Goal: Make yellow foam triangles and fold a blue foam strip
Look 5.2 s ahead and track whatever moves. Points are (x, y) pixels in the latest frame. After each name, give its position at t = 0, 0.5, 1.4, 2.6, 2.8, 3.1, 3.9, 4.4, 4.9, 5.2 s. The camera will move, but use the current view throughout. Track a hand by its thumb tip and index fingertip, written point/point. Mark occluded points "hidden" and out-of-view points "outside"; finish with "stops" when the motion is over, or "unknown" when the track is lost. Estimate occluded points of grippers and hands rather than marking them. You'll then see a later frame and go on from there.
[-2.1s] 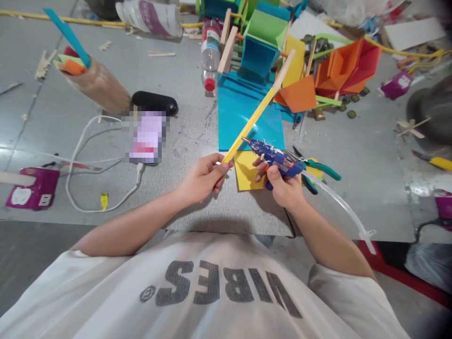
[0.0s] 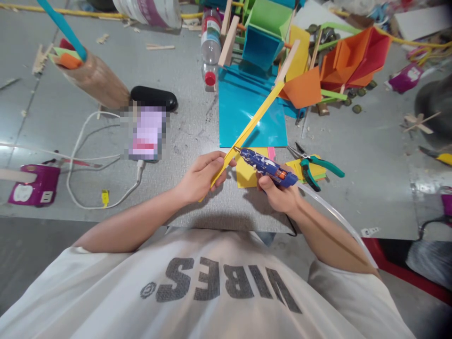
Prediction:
long yellow foam strip: (242, 139) (241, 142) (241, 141) (241, 183) (243, 187) (238, 193) (233, 196) (235, 191) (236, 191) (242, 182)
blue hot glue gun: (268, 167) (263, 172) (280, 162) (306, 144) (306, 143) (299, 145) (293, 146) (293, 146) (295, 146) (309, 144)
left hand: (230, 157)/(233, 168) (229, 158)/(231, 171) (231, 161)/(233, 156) (245, 188)/(242, 194) (246, 192)/(242, 199) (247, 187)/(242, 194) (249, 181)/(244, 188) (253, 179)/(243, 187) (252, 188)/(241, 190) (249, 188)/(242, 189)
right hand: (258, 178)/(263, 187) (255, 184)/(261, 189) (272, 173)/(259, 172) (271, 147)/(281, 150) (273, 146)/(282, 146) (266, 149)/(275, 149) (260, 153)/(269, 152) (261, 151)/(269, 151) (261, 151)/(271, 152) (272, 145)/(282, 146)

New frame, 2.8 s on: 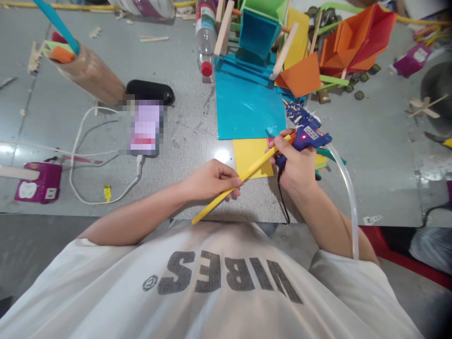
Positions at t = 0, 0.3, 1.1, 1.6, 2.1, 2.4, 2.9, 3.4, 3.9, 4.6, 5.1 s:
long yellow foam strip: (243, 178) (238, 184) (233, 187) (235, 182) (236, 182) (242, 173) (246, 167) (249, 165) (248, 167) (280, 140) (292, 133)
blue hot glue gun: (306, 130) (298, 133) (292, 133) (293, 134) (294, 134) (309, 131) (320, 126) (324, 126) (320, 128) (379, 118) (401, 116)
left hand: (246, 183)/(242, 190) (247, 178)/(242, 185) (249, 172)/(244, 179) (253, 170)/(243, 178) (252, 178)/(241, 181) (249, 179)/(241, 180) (246, 187)/(238, 181) (245, 183)/(236, 178) (242, 186)/(235, 181) (228, 158)/(228, 162) (220, 148)/(223, 148)
right hand: (272, 134)/(281, 135) (265, 138)/(274, 138) (259, 142)/(268, 141) (260, 140)/(268, 141) (260, 140)/(270, 141) (271, 134)/(281, 135) (283, 126)/(291, 131) (286, 124)/(295, 130) (284, 126)/(293, 130) (336, 108)/(345, 119) (353, 112)/(361, 115)

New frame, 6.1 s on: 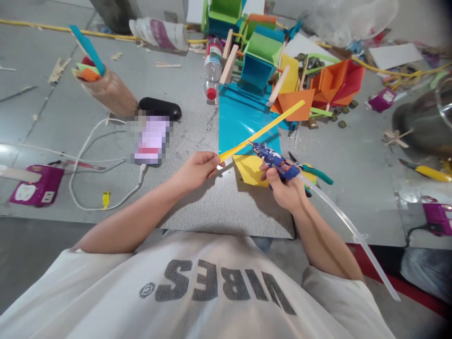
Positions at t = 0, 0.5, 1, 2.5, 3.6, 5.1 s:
long yellow foam strip: (257, 135) (259, 134) (259, 135) (256, 142) (260, 138) (264, 169)
blue hot glue gun: (275, 160) (271, 163) (272, 163) (256, 175) (273, 168) (320, 156)
left hand: (223, 159)/(224, 169) (222, 160)/(222, 169) (223, 160)/(222, 172) (224, 162)/(221, 174) (231, 166)/(225, 175) (242, 186)/(237, 194)
right hand: (266, 170)/(262, 169) (262, 172)/(260, 170) (262, 170)/(265, 176) (245, 183)/(261, 189) (263, 179)/(256, 175) (284, 153)/(293, 152)

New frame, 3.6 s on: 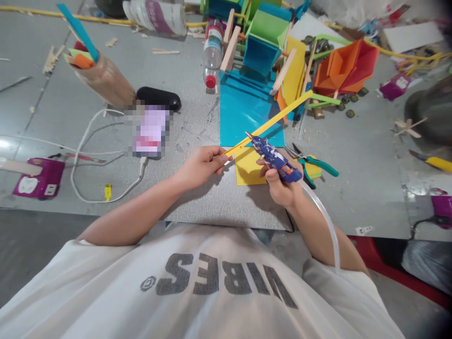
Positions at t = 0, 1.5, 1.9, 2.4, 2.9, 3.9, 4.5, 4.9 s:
long yellow foam strip: (263, 128) (267, 160) (266, 160) (265, 160) (260, 162) (260, 161) (215, 103) (206, 96)
blue hot glue gun: (276, 159) (326, 146) (320, 145) (310, 147) (299, 151) (301, 145) (284, 158) (255, 180)
left hand: (233, 157)/(226, 167) (244, 178)/(239, 186) (237, 184)/(234, 192) (242, 186)/(237, 192) (248, 188)/(241, 192) (247, 189)/(242, 188) (226, 139)/(220, 146) (223, 136)/(216, 143)
right hand: (266, 170)/(259, 166) (288, 144)/(297, 143) (283, 146)/(290, 141) (273, 150)/(281, 146) (264, 154)/(273, 149) (266, 150)/(276, 148) (294, 167)/(263, 171) (255, 197)/(249, 194)

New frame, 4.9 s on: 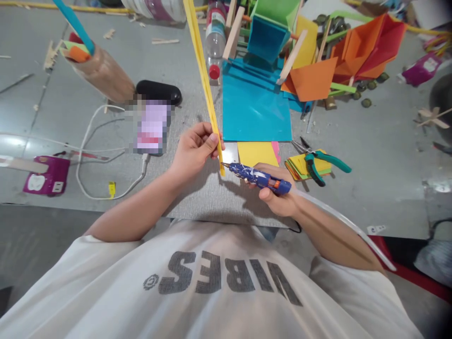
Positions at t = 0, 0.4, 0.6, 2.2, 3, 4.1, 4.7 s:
long yellow foam strip: (206, 87) (205, 90) (205, 91) (189, 91) (154, 76) (192, 121) (171, 127)
blue hot glue gun: (260, 178) (259, 181) (259, 182) (256, 184) (297, 158) (373, 145) (377, 147)
left hand: (225, 131)/(218, 139) (226, 131)/(217, 140) (226, 131)/(217, 140) (212, 122)/(212, 130) (198, 109)/(195, 120) (227, 138)/(218, 137) (220, 134)/(210, 136)
right hand: (260, 196)/(253, 191) (253, 198)/(258, 192) (252, 199)/(259, 193) (247, 199)/(264, 191) (291, 177)/(274, 164) (400, 128)/(398, 115) (225, 150)/(235, 152)

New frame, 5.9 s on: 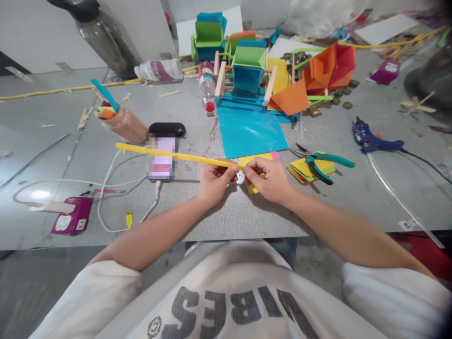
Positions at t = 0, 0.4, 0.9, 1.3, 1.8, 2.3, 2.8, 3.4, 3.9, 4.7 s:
long yellow foam strip: (184, 157) (196, 144) (197, 144) (238, 147) (245, 158) (247, 155) (244, 158) (248, 160) (248, 162) (254, 159)
left hand: (242, 165)/(238, 169) (229, 159)/(226, 162) (231, 157)/(230, 158) (250, 187)/(246, 189) (250, 179)/(244, 190) (245, 182)/(238, 191) (245, 181)/(242, 187) (244, 184)/(243, 188) (248, 176)/(246, 185) (248, 182)/(248, 188)
right hand: (239, 169)/(246, 176) (249, 159)/(252, 169) (242, 171)/(249, 180) (238, 172)/(247, 173) (243, 168)/(248, 178) (236, 169)/(248, 176) (236, 174)/(246, 176) (234, 174)/(247, 178) (236, 169)/(250, 177) (238, 171)/(248, 175)

